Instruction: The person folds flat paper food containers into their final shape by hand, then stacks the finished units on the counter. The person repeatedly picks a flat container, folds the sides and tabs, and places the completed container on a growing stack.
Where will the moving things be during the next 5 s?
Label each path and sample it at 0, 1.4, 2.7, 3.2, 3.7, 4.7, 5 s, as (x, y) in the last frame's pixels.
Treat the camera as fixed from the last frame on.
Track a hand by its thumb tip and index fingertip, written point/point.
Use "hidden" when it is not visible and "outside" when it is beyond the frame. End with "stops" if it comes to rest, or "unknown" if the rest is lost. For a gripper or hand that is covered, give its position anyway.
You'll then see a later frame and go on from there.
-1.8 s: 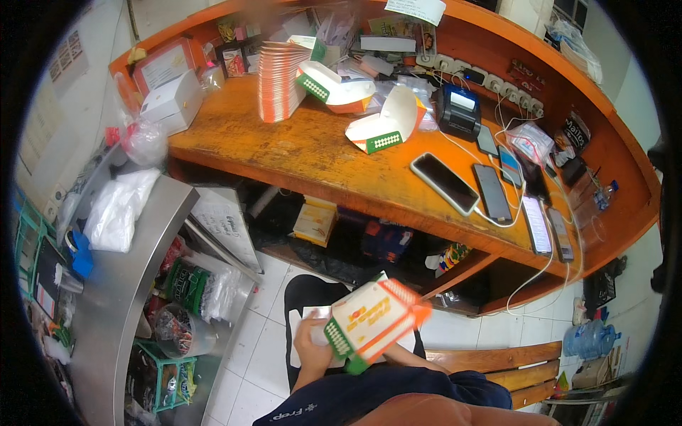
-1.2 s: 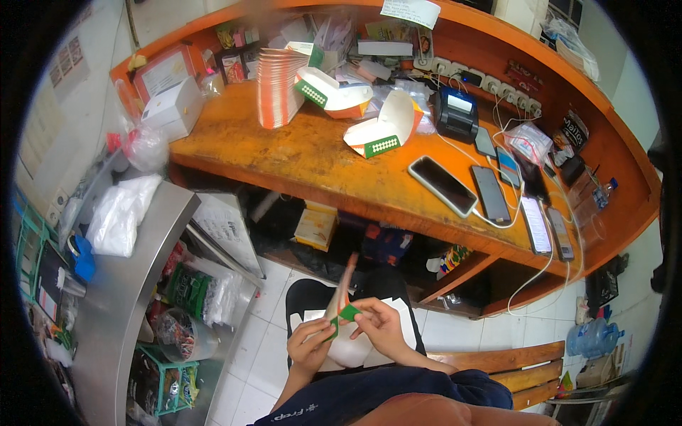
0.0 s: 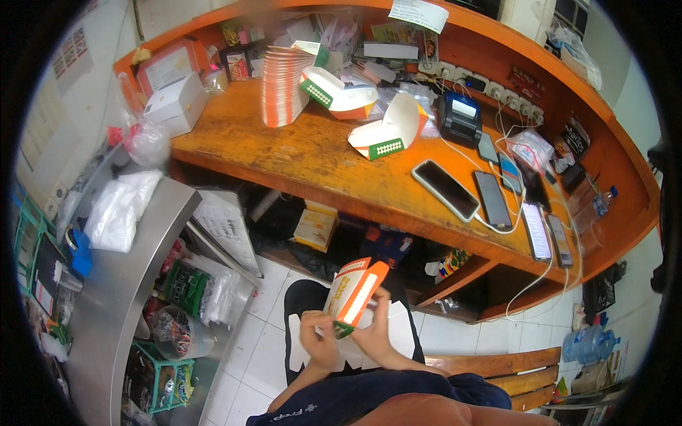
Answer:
printed paper food container: (355, 298) (333, 325) (316, 332) (336, 323) (330, 317) (333, 327) (340, 340)
left hand: (335, 323)/(328, 312) (340, 316)/(336, 311) (343, 333)/(336, 318) (364, 334)/(359, 315) (351, 340)/(348, 338) (343, 348)/(328, 336) (328, 343)/(314, 322)
right hand: (334, 326)/(361, 291) (347, 312)/(346, 307) (348, 318)/(349, 306) (358, 315)/(363, 309) (359, 333)/(356, 320) (354, 339)/(354, 329) (355, 315)/(344, 308)

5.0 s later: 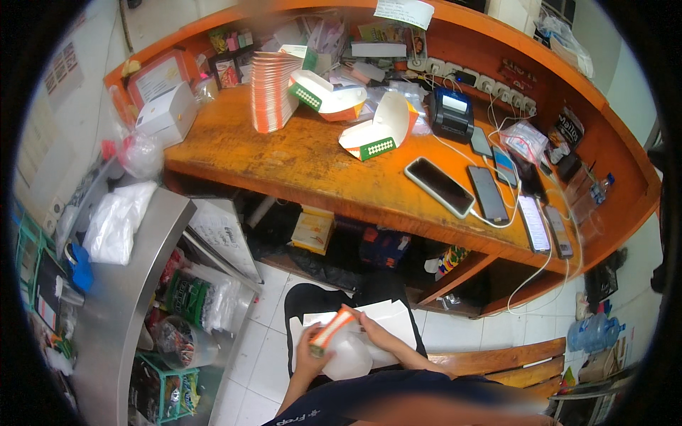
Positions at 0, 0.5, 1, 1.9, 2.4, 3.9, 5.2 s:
printed paper food container: (341, 343) (340, 337) (380, 89) (351, 100) stops
printed paper food container: (386, 325) (386, 325) (386, 325) (340, 286) (347, 298) (353, 321) (338, 326)
left hand: (330, 346)/(315, 325) (316, 335)/(328, 328) (337, 332)/(329, 313) (333, 329)/(304, 312) (338, 336)/(332, 331) (324, 332)/(325, 328) (341, 332)/(337, 329)
right hand: (356, 317)/(344, 311) (342, 320)/(351, 323) (374, 286)/(375, 263) (381, 305)/(387, 289) (350, 337)/(354, 335) (347, 327)/(342, 322) (354, 329)/(354, 326)

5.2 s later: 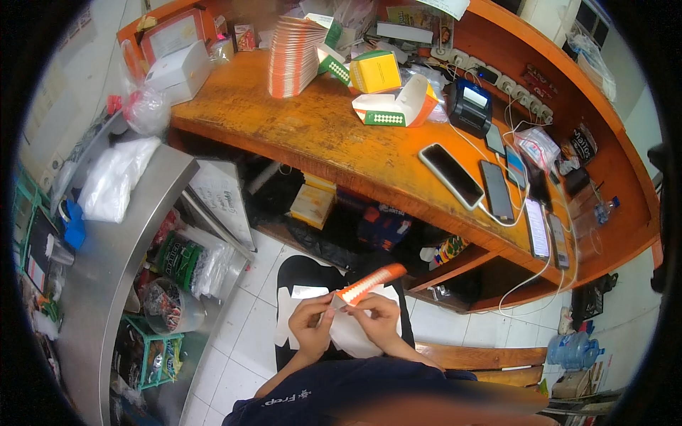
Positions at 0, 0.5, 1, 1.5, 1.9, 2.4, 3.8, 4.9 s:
printed paper food container: (362, 304) (373, 304) (347, 311) (342, 296) (339, 307) (318, 292) (332, 290) (328, 313)
left hand: (336, 310)/(332, 306) (353, 318)/(343, 289) (321, 293)/(312, 293) (335, 290)/(332, 280) (350, 299)/(345, 292) (293, 279)/(288, 268) (347, 310)/(347, 312) (320, 310)/(303, 299)
right hand: (349, 308)/(350, 305) (351, 303)/(351, 292) (357, 287)/(366, 281) (356, 292)/(357, 288) (356, 296)/(355, 289) (354, 296)/(359, 288) (360, 303)/(362, 290) (359, 315)/(353, 307)

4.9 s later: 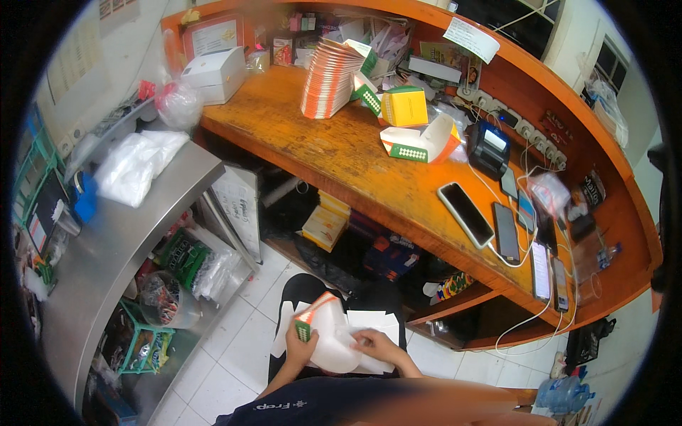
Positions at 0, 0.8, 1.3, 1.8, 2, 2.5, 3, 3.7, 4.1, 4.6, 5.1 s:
printed paper food container: (328, 333) (411, 222) (420, 139) stops
printed paper food container: (371, 328) (371, 328) (371, 328) (338, 344) (343, 318) (372, 315) (359, 290) (340, 307) (343, 300) (319, 300) (356, 318)
left hand: (322, 329)/(307, 316) (333, 311)/(324, 294) (323, 331)/(324, 321) (316, 319)/(317, 313) (296, 300)/(277, 284) (338, 351)/(320, 313) (342, 362)/(346, 342) (317, 333)/(319, 338) (312, 335)/(315, 341) (300, 328)/(289, 316) (305, 323)/(308, 320)
right hand: (358, 339)/(354, 330) (453, 241)/(454, 241) (355, 338)/(355, 313) (362, 327)/(359, 313) (386, 314)/(388, 303) (407, 310)/(407, 298) (398, 299)/(406, 286) (344, 334)/(342, 338) (322, 340)/(318, 339) (307, 349)/(301, 346) (332, 326)/(333, 317)

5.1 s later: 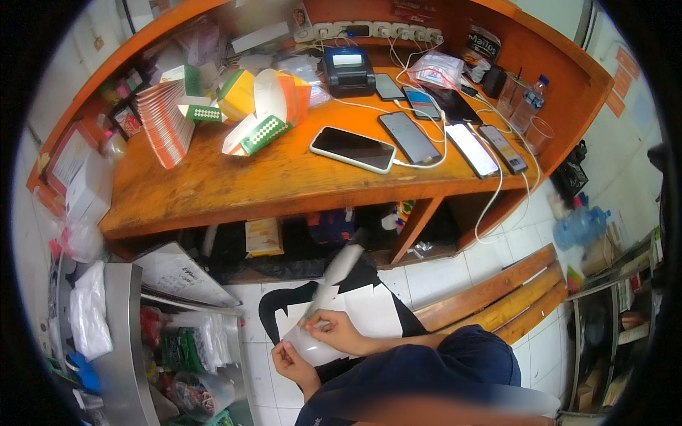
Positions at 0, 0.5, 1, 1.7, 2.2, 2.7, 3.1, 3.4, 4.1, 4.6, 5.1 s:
printed paper food container: (323, 309) (337, 313) (346, 289) (307, 315) (305, 299) (328, 302) (341, 310) (337, 303) (313, 314) (310, 325) (301, 327)
left hand: (287, 342)/(289, 337) (301, 334)/(299, 329) (312, 329)/(307, 317) (294, 333)/(290, 326) (315, 324)/(310, 314) (308, 334)/(303, 337) (312, 330)/(305, 323) (310, 350)/(298, 309) (278, 315)/(268, 313) (312, 316)/(306, 315) (313, 314)/(302, 310)
right hand: (308, 330)/(304, 321) (310, 334)/(308, 329) (328, 335)/(325, 331) (323, 325)/(319, 321) (321, 319)/(317, 296) (322, 328)/(320, 321) (318, 325)/(312, 314) (321, 324)/(311, 310) (325, 293)/(321, 290) (315, 309)/(314, 303) (318, 320)/(308, 310)

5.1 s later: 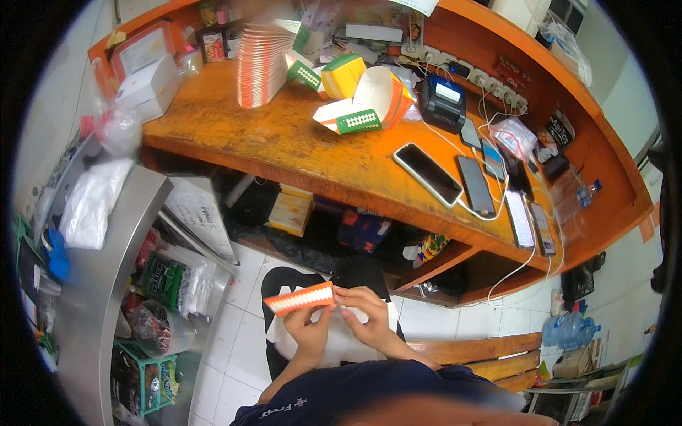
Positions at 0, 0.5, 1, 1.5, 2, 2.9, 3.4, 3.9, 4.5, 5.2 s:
printed paper food container: (318, 312) (299, 301) (315, 326) (329, 298) (316, 316) (310, 312) (327, 324) (384, 90) (348, 87) (348, 87)
printed paper food container: (352, 343) (352, 343) (352, 343) (352, 343) (352, 343) (352, 343) (352, 343) (352, 343) (352, 343) (332, 273)
left hand: (333, 305)/(325, 296) (311, 292)/(301, 280) (334, 320)/(325, 300) (356, 322)/(350, 302) (325, 319)/(326, 321) (301, 328)/(287, 319) (314, 321)/(318, 324) (317, 299)/(309, 284) (320, 316)/(313, 285) (292, 301)/(261, 289)
right hand: (338, 312)/(335, 298) (343, 306)/(343, 299) (341, 301)/(342, 296) (346, 299)/(349, 289) (342, 316)/(341, 309) (341, 325)/(340, 319) (330, 308)/(325, 302) (448, 195)/(448, 169) (351, 322)/(346, 300) (374, 277)/(377, 271)

